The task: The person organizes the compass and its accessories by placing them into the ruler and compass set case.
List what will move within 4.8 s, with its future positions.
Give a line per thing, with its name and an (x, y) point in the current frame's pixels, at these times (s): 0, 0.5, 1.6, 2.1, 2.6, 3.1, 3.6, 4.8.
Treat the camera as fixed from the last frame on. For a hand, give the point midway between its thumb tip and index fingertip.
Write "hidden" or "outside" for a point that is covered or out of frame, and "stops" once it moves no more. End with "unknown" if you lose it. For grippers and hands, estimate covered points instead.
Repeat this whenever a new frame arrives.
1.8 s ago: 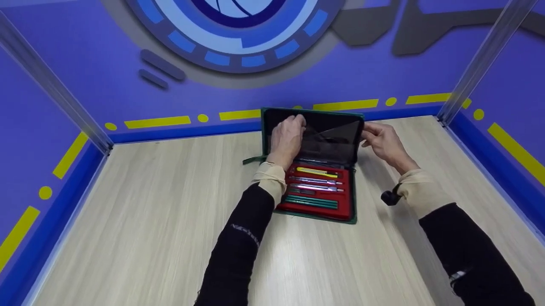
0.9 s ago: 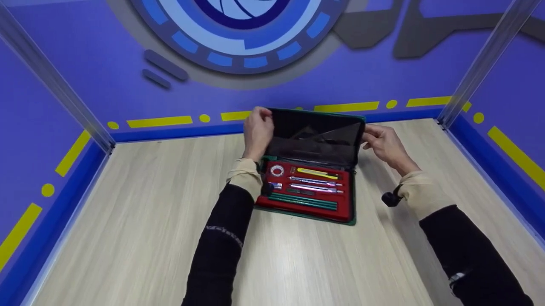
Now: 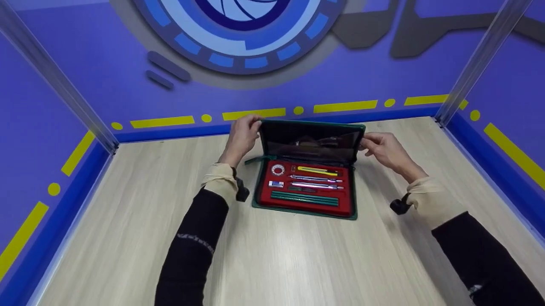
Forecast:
green zippered compass set case: (309, 167) (309, 174) (309, 189) stops
left hand: (266, 124) (264, 141) (265, 201) (273, 208) (281, 218) (288, 214) stops
right hand: (359, 143) (361, 155) (364, 187) (363, 194) (362, 191) (363, 174) (355, 169) (377, 213)

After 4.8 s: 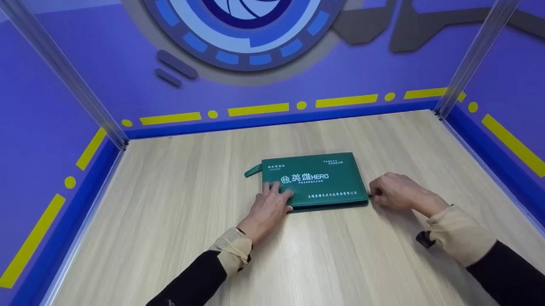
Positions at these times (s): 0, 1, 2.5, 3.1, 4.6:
left hand: (296, 203) (295, 204) (316, 213) (318, 206) (263, 207)
right hand: (378, 201) (344, 221) (347, 201) (348, 199) (348, 194)

